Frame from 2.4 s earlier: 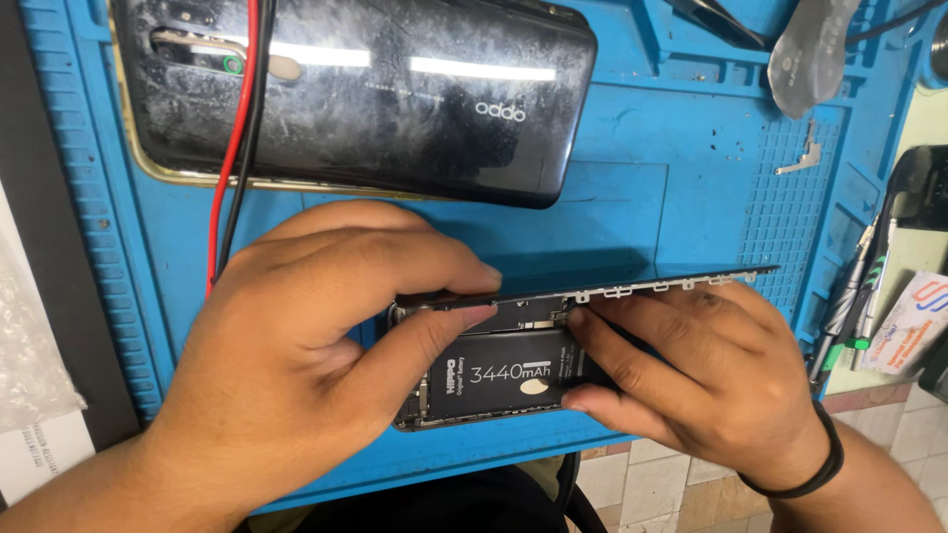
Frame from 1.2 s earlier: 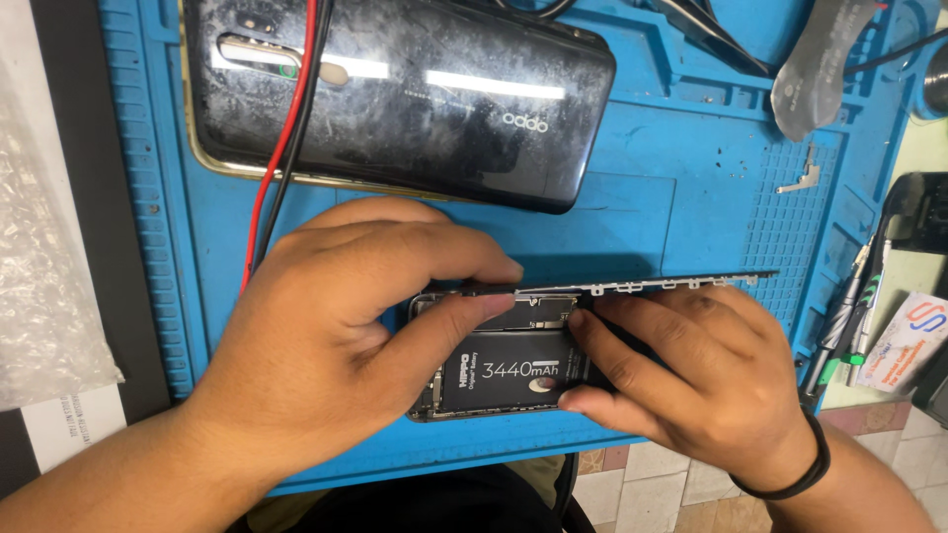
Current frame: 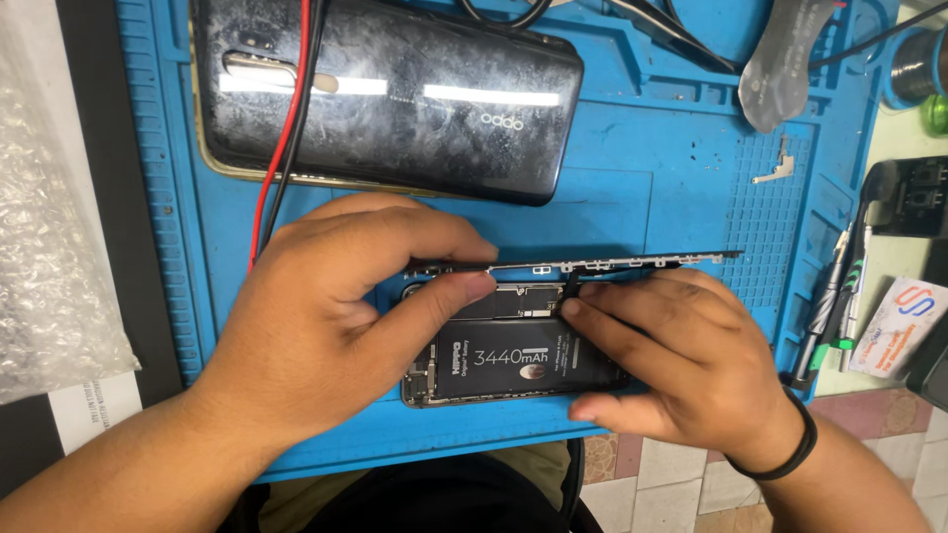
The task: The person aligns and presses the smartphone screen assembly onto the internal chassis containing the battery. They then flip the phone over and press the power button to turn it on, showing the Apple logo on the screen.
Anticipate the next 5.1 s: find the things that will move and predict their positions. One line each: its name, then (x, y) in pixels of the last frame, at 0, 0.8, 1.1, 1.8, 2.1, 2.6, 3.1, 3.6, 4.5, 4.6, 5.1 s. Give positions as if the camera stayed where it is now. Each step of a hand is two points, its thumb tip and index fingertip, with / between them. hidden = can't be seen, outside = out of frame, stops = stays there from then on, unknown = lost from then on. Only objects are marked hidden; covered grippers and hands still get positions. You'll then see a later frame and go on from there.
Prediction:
black smartphone screen assembly: (572, 265) (573, 259) (575, 254) (574, 263) (570, 260) (562, 257) (566, 261) (566, 266) (564, 243) (568, 241) (576, 222)
left hand: (480, 288)/(477, 253) (478, 283)/(475, 253) (475, 282)/(472, 247) (484, 283)/(481, 248) (480, 282)/(476, 248) (478, 279)/(475, 244) (476, 285)/(476, 250) (477, 289)/(473, 253) (470, 268)/(467, 233) (471, 267)/(469, 234) (470, 263)/(478, 217)
right hand: (570, 407)/(581, 309) (560, 375)/(572, 305) (557, 368)/(570, 303) (552, 391)/(562, 310) (550, 378)/(557, 306) (551, 385)/(573, 297) (542, 403)/(564, 297) (550, 407)/(571, 309) (564, 377)/(592, 298) (579, 367)/(605, 298) (583, 346)/(585, 283)

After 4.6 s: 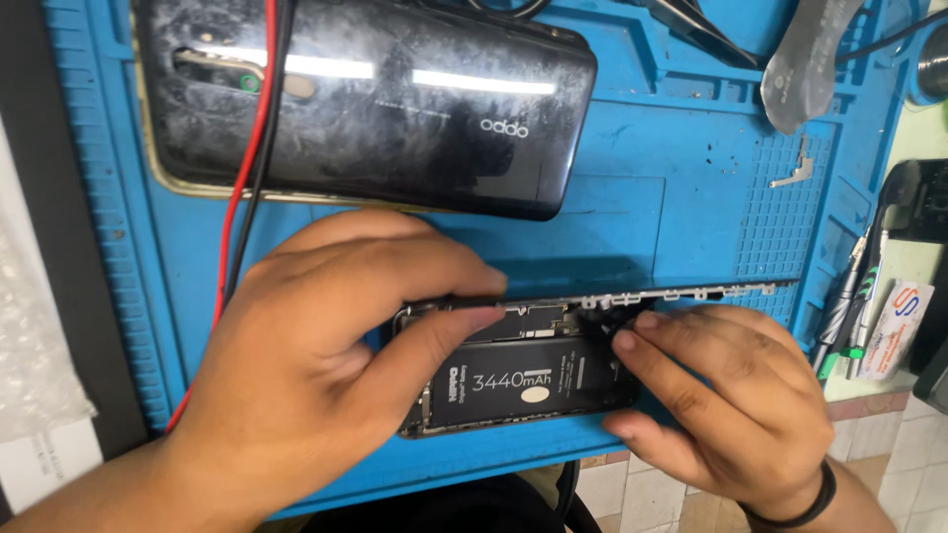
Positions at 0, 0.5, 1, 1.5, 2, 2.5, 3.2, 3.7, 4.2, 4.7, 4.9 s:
black smartphone screen assembly: (598, 295) (604, 266) (591, 265) (586, 267) (587, 267) (589, 265) (591, 265) (594, 264) (590, 271) stops
left hand: (482, 321)/(480, 283) (479, 310)/(489, 260) (469, 309)/(485, 262) (466, 312)/(482, 265) (467, 313)/(483, 266) (472, 307)/(484, 264) (474, 307)/(484, 262) (469, 307)/(484, 262) (479, 307)/(483, 268) stops
right hand: (598, 415)/(628, 337) (601, 385)/(605, 318) (580, 377)/(587, 310) (569, 378)/(579, 310) (569, 381)/(581, 305) (569, 387)/(582, 300) (580, 408)/(588, 319) (584, 411)/(588, 314) (576, 426)/(589, 317) (569, 411)/(578, 323) (565, 399)/(577, 318)

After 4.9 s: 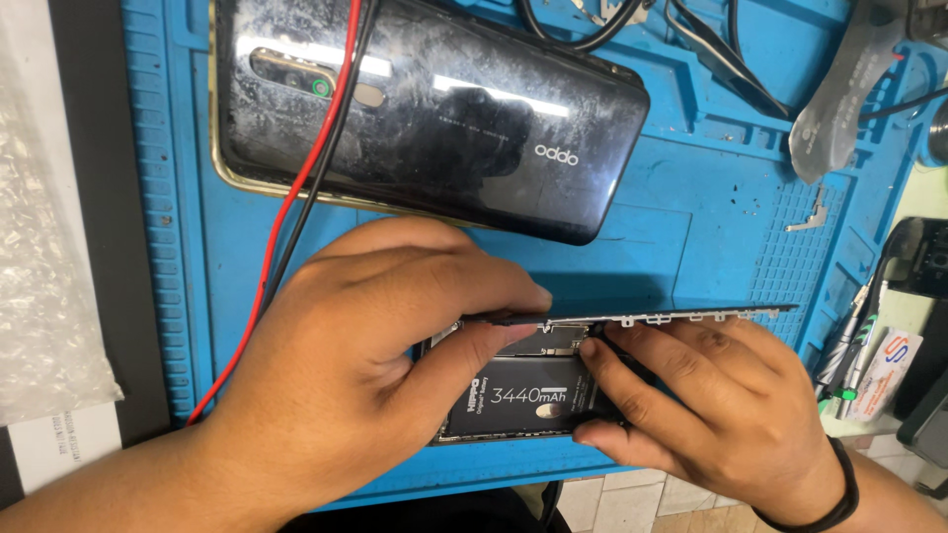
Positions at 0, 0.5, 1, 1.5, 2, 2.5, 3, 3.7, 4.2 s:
black smartphone screen assembly: (628, 314) (618, 331) (626, 328) (620, 335) (622, 334) (624, 335) (619, 339) (624, 323) (625, 304)
right hand: (574, 426)/(594, 349) (588, 432)/(591, 353) (576, 435)/(593, 359) (588, 474)/(601, 363) (580, 443)/(585, 366) (589, 445)/(585, 369) (587, 469)/(602, 363) (641, 398)/(647, 378) (627, 392)/(611, 352)

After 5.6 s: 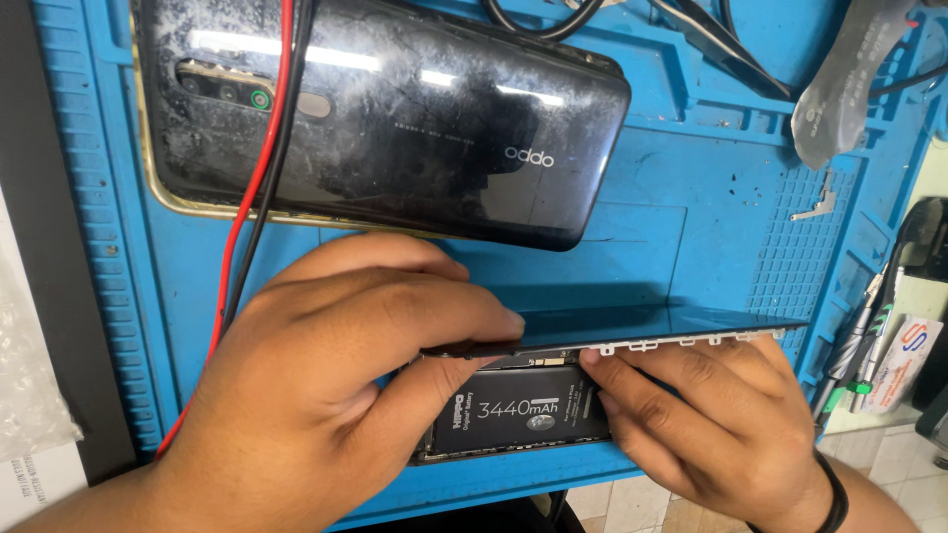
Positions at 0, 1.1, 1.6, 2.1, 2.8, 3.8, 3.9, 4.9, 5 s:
black smartphone screen assembly: (615, 330) (612, 331) (610, 334) (603, 339) (555, 364) (598, 345) (601, 344) (617, 323) (617, 323)
left hand: (474, 368)/(499, 321) (478, 371)/(501, 326) (484, 372)/(500, 325) (474, 369)/(493, 329) (472, 377)/(481, 341) (473, 369)/(492, 339) (471, 372)/(494, 340) (479, 362)/(501, 315) (480, 363)/(502, 316)
right hand: (611, 393)/(594, 363) (605, 387)/(587, 352) (607, 402)/(595, 365) (576, 390)/(589, 360) (564, 392)/(577, 374) (634, 403)/(600, 369) (645, 407)/(608, 371) (626, 420)/(609, 366) (622, 408)/(603, 368)

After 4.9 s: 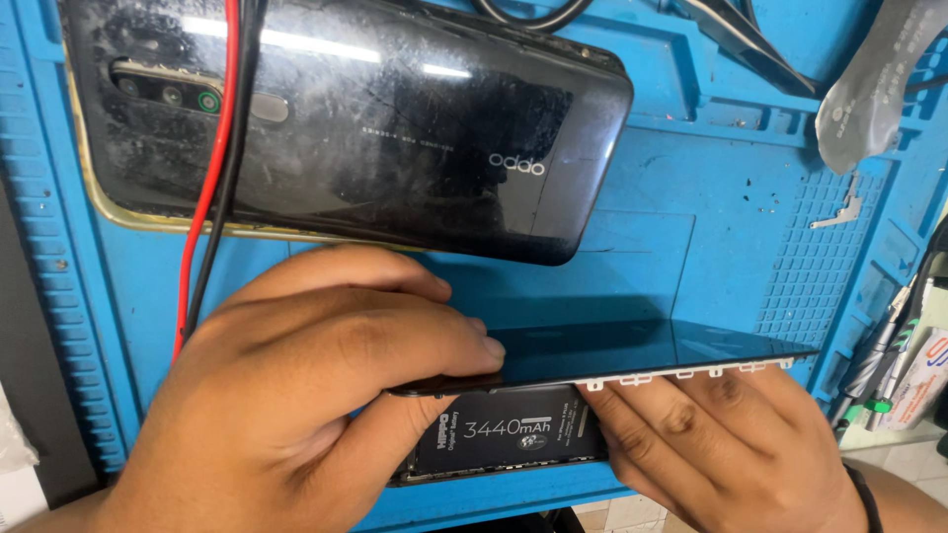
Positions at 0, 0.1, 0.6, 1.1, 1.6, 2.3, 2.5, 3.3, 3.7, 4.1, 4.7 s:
right hand: (621, 443)/(604, 385) (617, 429)/(598, 387) (631, 431)/(609, 401) (612, 455)/(606, 403) (614, 440)/(607, 395) (602, 421)/(596, 380) (608, 421)/(591, 387) (589, 450)/(587, 390) (585, 456)/(588, 384) (584, 452)/(586, 380) (579, 450)/(583, 371)

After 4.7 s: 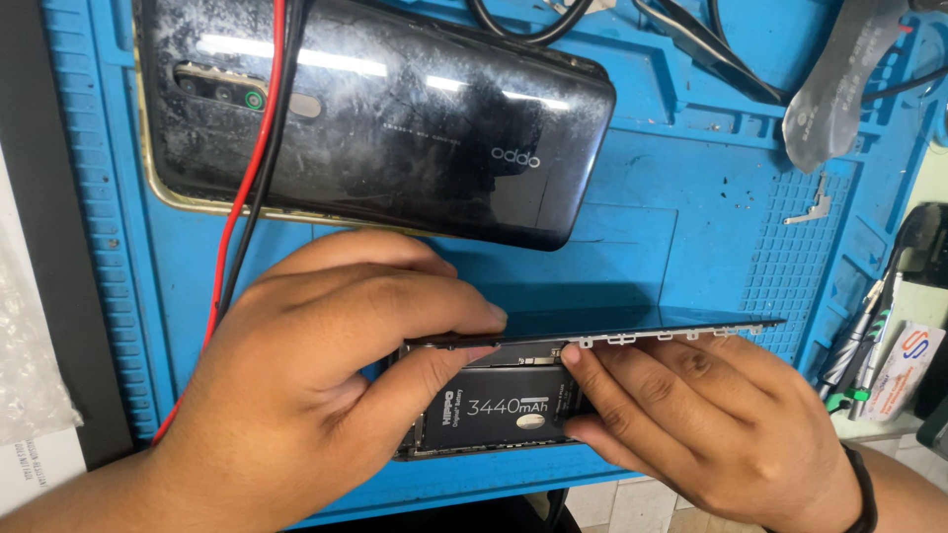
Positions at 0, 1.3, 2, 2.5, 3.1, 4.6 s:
black smartphone screen assembly: (592, 326) (591, 331) (565, 355) (566, 355) (571, 348) (579, 337)
left hand: (470, 360)/(481, 317) (469, 356)/(480, 321) (474, 370)/(477, 337) (471, 362)/(479, 330) (473, 362)/(471, 325) (459, 360)/(460, 319)
right hand: (573, 422)/(576, 346) (583, 397)/(576, 346) (559, 402)/(558, 384) (599, 389)/(624, 382) (603, 386)/(602, 378) (593, 380)/(622, 351)

